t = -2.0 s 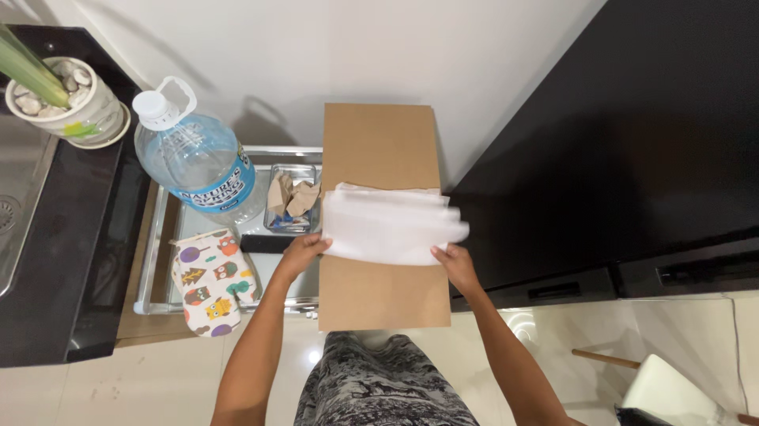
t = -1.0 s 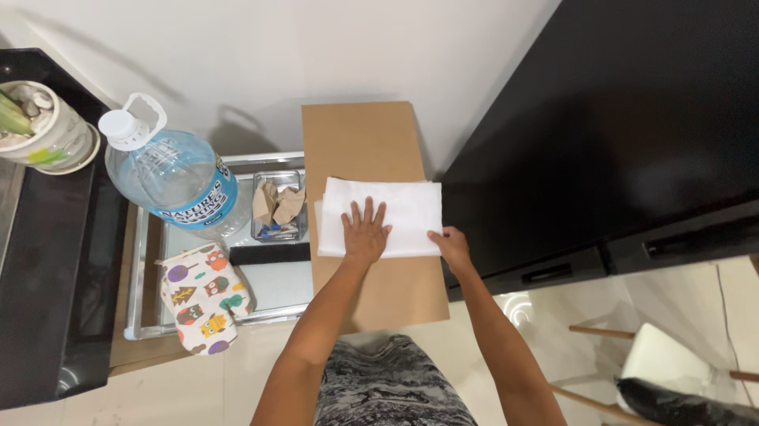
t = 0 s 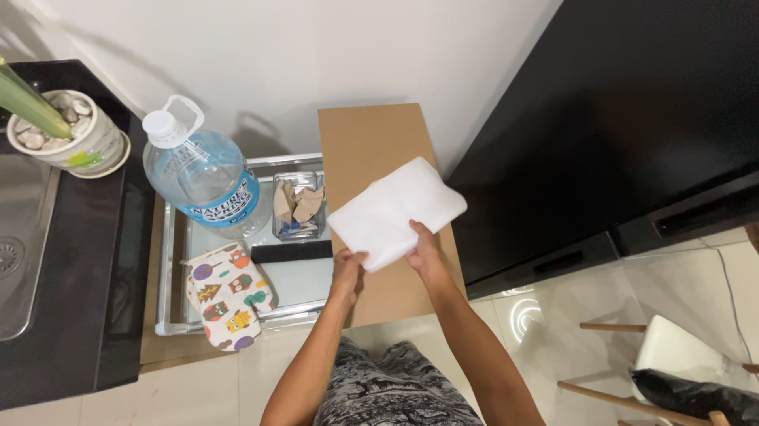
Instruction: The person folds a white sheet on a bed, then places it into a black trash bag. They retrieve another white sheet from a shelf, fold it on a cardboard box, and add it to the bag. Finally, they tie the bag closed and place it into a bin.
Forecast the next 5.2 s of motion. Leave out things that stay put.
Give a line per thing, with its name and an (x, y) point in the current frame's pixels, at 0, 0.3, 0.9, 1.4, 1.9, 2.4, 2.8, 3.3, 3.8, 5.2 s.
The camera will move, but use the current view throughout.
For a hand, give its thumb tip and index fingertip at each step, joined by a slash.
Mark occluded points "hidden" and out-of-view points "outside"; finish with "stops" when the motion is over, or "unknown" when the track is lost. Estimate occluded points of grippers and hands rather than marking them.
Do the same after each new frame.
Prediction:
folded white sheet: (396, 213) (412, 237) (550, 333) outside outside outside outside hidden hidden hidden
black trash bag: (695, 395) (695, 395) (695, 395) (695, 395) (695, 395) (695, 395) outside outside outside outside
left hand: (363, 252)/(353, 251) (384, 218)/(359, 200) (535, 309)/(544, 283) outside outside outside outside outside outside outside
right hand: (411, 221)/(409, 216) (437, 244)/(430, 236) (579, 360)/(613, 345) outside outside outside outside outside outside outside

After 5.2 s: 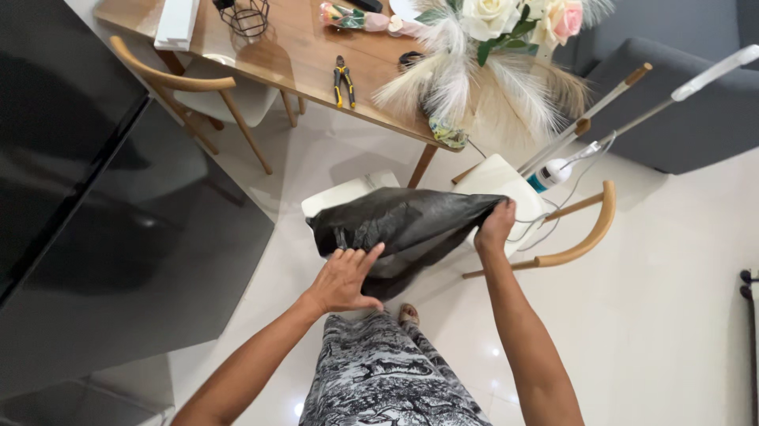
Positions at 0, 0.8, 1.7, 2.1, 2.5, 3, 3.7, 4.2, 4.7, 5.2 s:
black trash bag: (397, 234) (397, 254) (465, 364) (467, 402) (468, 359) (494, 398) (524, 411) (492, 421) outside outside
left hand: (376, 301)/(377, 240) (397, 285)/(413, 270) (490, 365)/(504, 344) (503, 380)/(496, 351) (549, 397)/(537, 347) (543, 406)/(544, 396) outside outside (493, 356)/(487, 337) (532, 386)/(539, 364)
right hand: (502, 200)/(498, 194) (431, 309)/(428, 259) (512, 327)/(551, 253) (520, 363)/(519, 349) (533, 357)/(538, 344) outside outside outside outside outside

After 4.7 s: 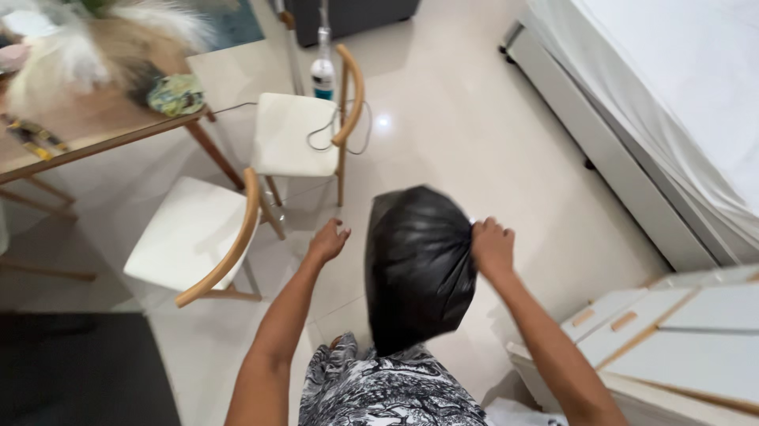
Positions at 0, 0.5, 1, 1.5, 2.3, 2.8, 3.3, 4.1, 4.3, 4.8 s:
black trash bag: (417, 267) (452, 200) (480, 161) (539, 208) (501, 351) (530, 358) (540, 266) (549, 305) (542, 332) (494, 363)
translucent plastic tie strip: (274, 220) (274, 220) (274, 220) (437, 218) (541, 273) (558, 258) (552, 280) (529, 287) (551, 297) (479, 397)
left hand: (348, 230)/(338, 223) (381, 223)/(379, 206) (351, 197)/(384, 190) (432, 204)/(442, 208) (562, 275)/(566, 268) (582, 252)/(571, 251) (560, 288)/(551, 283) (537, 307)/(527, 305) (575, 297)/(560, 288) (584, 274)/(574, 289)
right hand: (479, 237)/(478, 228) (546, 202)/(528, 197) (577, 203)/(547, 193) (544, 234)/(524, 228) (534, 268)/(539, 257) (585, 284)/(581, 272) (570, 273)/(569, 274) (550, 323)/(557, 325) (579, 332)/(583, 329) (626, 345)/(601, 335)

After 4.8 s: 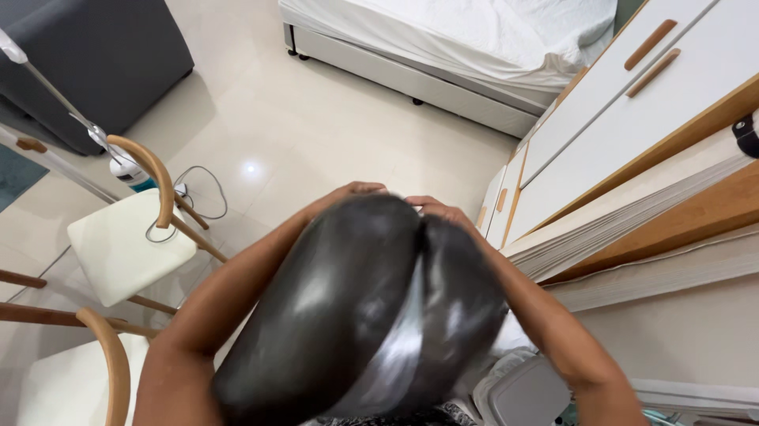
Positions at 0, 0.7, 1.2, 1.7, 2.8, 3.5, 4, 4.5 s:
black trash bag: (362, 314) (336, 218) (362, 305) (367, 365) (374, 377) (354, 377) (359, 375) (353, 368)
translucent plastic tie strip: (397, 343) (380, 208) (427, 329) (440, 363) (450, 339) (364, 319) (377, 327) (381, 312)
left hand: (382, 198)/(389, 212) (392, 235)/(398, 234) (383, 203)/(388, 193) (416, 299)/(417, 298) (395, 333)/(405, 327) (396, 372)/(407, 355) (407, 387)/(424, 364) (405, 357)/(417, 347)
right hand: (430, 229)/(414, 234) (379, 209)/(380, 212) (411, 300)/(410, 304) (417, 336)/(417, 344) (430, 360)/(424, 327) (440, 356)/(425, 342) (481, 291)/(474, 281) (433, 375)/(430, 350)

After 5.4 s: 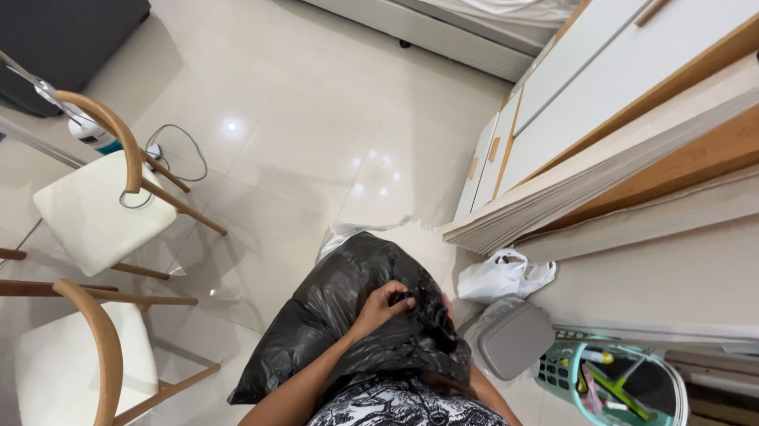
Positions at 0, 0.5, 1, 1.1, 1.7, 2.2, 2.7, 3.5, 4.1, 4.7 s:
black trash bag: (346, 319) (341, 315) (369, 295) (380, 294) (434, 228) (427, 249) (440, 263) (468, 226) (465, 270) (375, 285)
translucent plastic tie strip: (356, 230) hidden hidden hidden hidden (371, 203) (377, 299) (412, 301) (406, 237) (414, 298)
left hand: (409, 299)/(407, 299) (430, 346)/(426, 287) (448, 341)/(458, 325) (464, 350)/(478, 337) (377, 197)/(375, 177) (364, 187)/(381, 198) (386, 268)/(390, 276) (416, 271)/(425, 279) (385, 202)/(381, 199) (478, 251)/(468, 246)
right hand: (437, 300)/(428, 285) (418, 313)/(412, 309) (445, 305)/(424, 327) (444, 308)/(424, 324) (441, 305)/(437, 300) (505, 245)/(502, 240) (502, 243)/(490, 242) (539, 218)/(526, 207) (490, 245)/(492, 241) (442, 271)/(446, 268)

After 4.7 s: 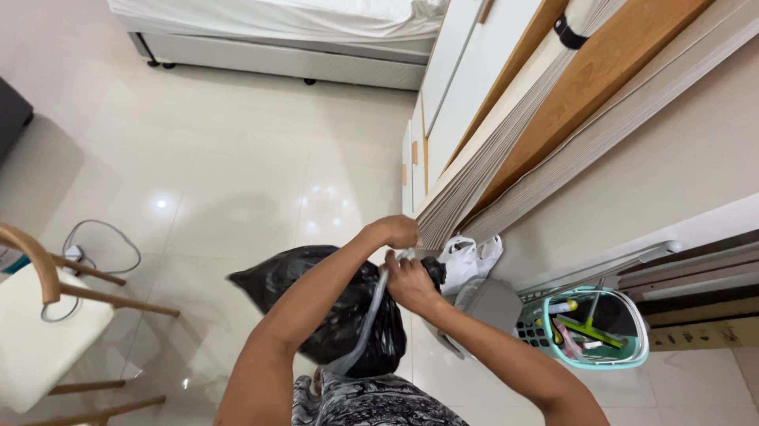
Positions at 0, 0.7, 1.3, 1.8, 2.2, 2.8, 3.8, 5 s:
black trash bag: (332, 308) (364, 280) (416, 269) (390, 311) (392, 309) (385, 260) (394, 283) (380, 272)
translucent plastic tie strip: (374, 308) (397, 248) (420, 271) (402, 253) (409, 237) (404, 248) (423, 258) (414, 255)
left hand: (417, 245)/(407, 244) (425, 301)/(416, 278) (405, 282)/(407, 275) (389, 235)/(392, 238) (416, 218)/(410, 216) (418, 289)/(407, 279) (420, 271)/(423, 284) (410, 263)/(403, 252)
right hand: (389, 274)/(392, 270) (400, 265)/(401, 271) (422, 261)/(430, 268) (435, 269)/(419, 251) (419, 276)/(412, 272) (407, 262)/(406, 256) (433, 247)/(424, 252) (421, 266)/(418, 260)

